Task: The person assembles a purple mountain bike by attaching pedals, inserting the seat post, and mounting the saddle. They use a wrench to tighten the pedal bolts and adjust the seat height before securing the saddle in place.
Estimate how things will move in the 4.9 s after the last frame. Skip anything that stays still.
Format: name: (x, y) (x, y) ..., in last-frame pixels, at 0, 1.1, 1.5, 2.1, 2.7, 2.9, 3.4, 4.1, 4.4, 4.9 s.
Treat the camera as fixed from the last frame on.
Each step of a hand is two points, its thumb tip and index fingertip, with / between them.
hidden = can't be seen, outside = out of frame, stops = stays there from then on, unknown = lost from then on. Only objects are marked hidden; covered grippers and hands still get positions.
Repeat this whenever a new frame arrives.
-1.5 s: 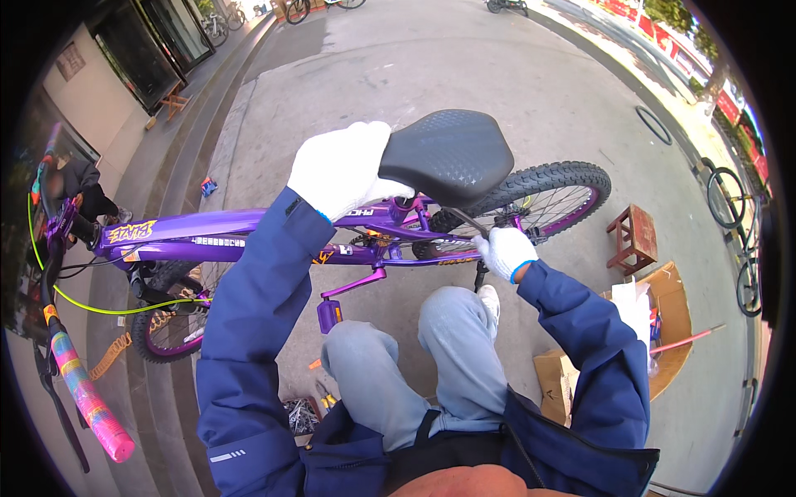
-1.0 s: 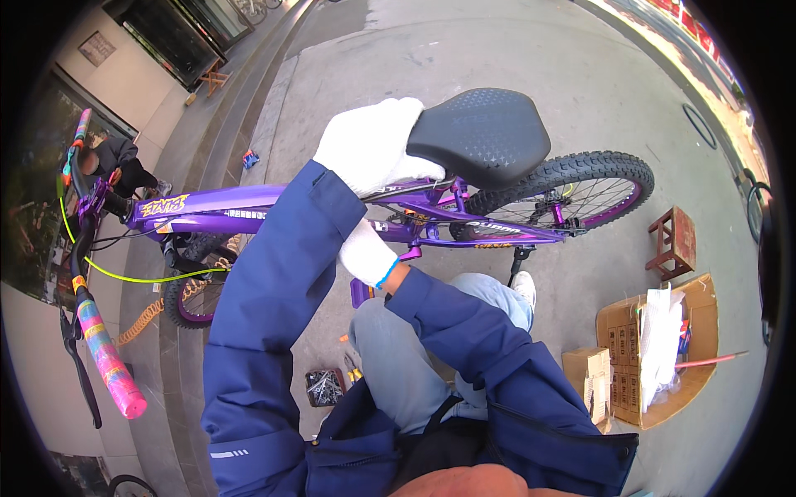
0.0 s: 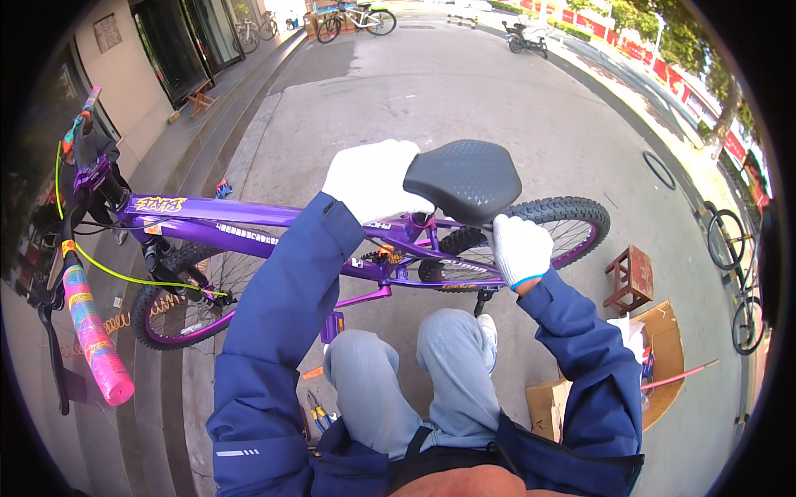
purple mountain bike with black saddle: (379, 246) (378, 244) (371, 248) (370, 244) (369, 240) (365, 242) (371, 242) (362, 228) (362, 222) (370, 217)
metal wrench: (483, 227) (495, 246) (387, 238) (395, 258) (269, 186) (322, 128) (382, 171) (385, 178) (366, 186) (368, 183)
left hand: (427, 206)/(412, 161) (434, 213)/(411, 165) (434, 213)/(410, 169) (362, 221)/(345, 185) (294, 199)/(312, 202) (326, 145)/(330, 157) (372, 169)/(367, 183) (380, 176)/(370, 186) (368, 167)/(342, 195) (389, 194)/(374, 213)
right hand: (496, 231)/(504, 230) (495, 262)/(502, 282) (327, 252)/(314, 260) (364, 262)/(358, 266) (430, 246)/(424, 247) (449, 193)/(434, 188) (444, 192)/(423, 187) (450, 196)/(428, 189) (444, 208)/(419, 200) (456, 199)/(423, 191)

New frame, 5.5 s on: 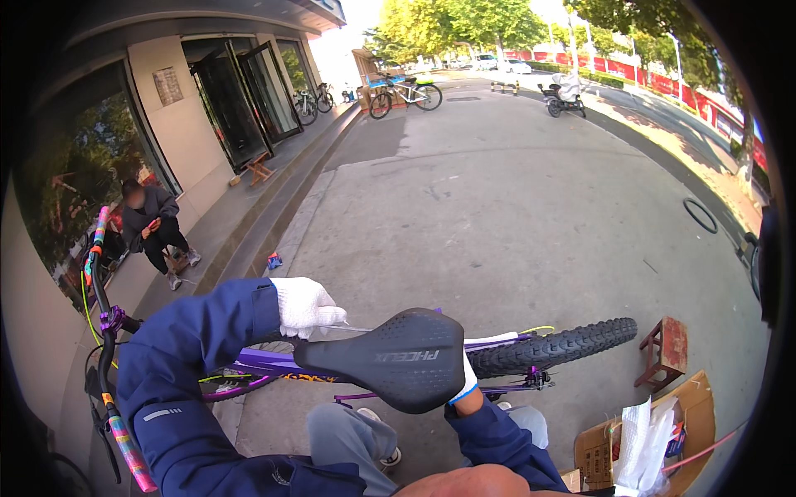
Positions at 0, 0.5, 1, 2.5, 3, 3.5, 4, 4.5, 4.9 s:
metal wrench: (350, 328) (340, 331) (331, 334) (351, 343) (335, 338) (346, 336) (345, 343) (334, 345) (335, 349)
left hand: (340, 313)/(323, 329) (376, 344)/(367, 353) (331, 322)/(305, 338) (362, 331)/(349, 345) (326, 322)/(298, 338) (337, 321)/(312, 329) (334, 323)/(308, 337) (327, 324)/(313, 338) (325, 327)/(304, 339)
right hand: (439, 346)/(423, 334) (408, 361)/(396, 341) (431, 348)/(414, 335) (417, 354)/(403, 340) (445, 341)/(418, 337) (438, 338)/(421, 338) (420, 353)/(413, 354) (427, 344)/(416, 347) (409, 354)/(397, 345)

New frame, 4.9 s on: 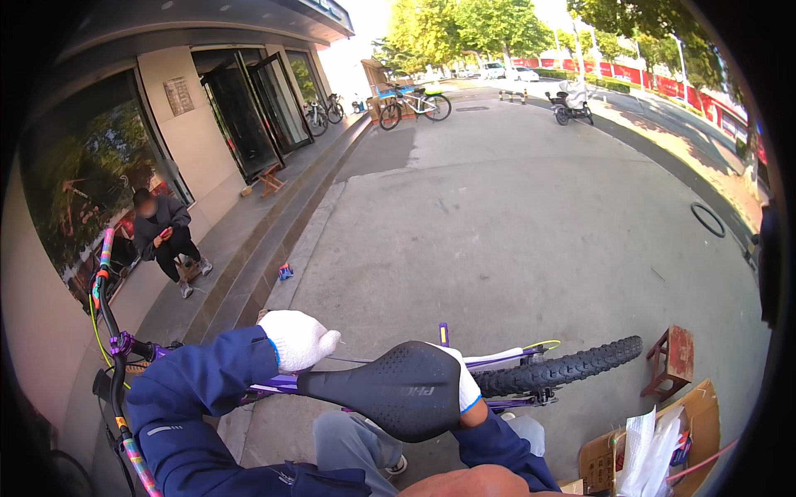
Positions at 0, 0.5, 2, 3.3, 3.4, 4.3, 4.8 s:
left hand: (338, 340)/(317, 351) (387, 357)/(378, 371) (370, 342)/(351, 354) (382, 344)/(373, 361) (381, 340)/(369, 358) (364, 347)/(348, 360) (359, 334)/(342, 347)
right hand: (417, 366)/(405, 358) (406, 374)/(396, 365) (436, 362)/(425, 353) (437, 367)/(420, 355) (441, 366)/(424, 354) (433, 375)/(420, 359) (439, 364)/(427, 354)

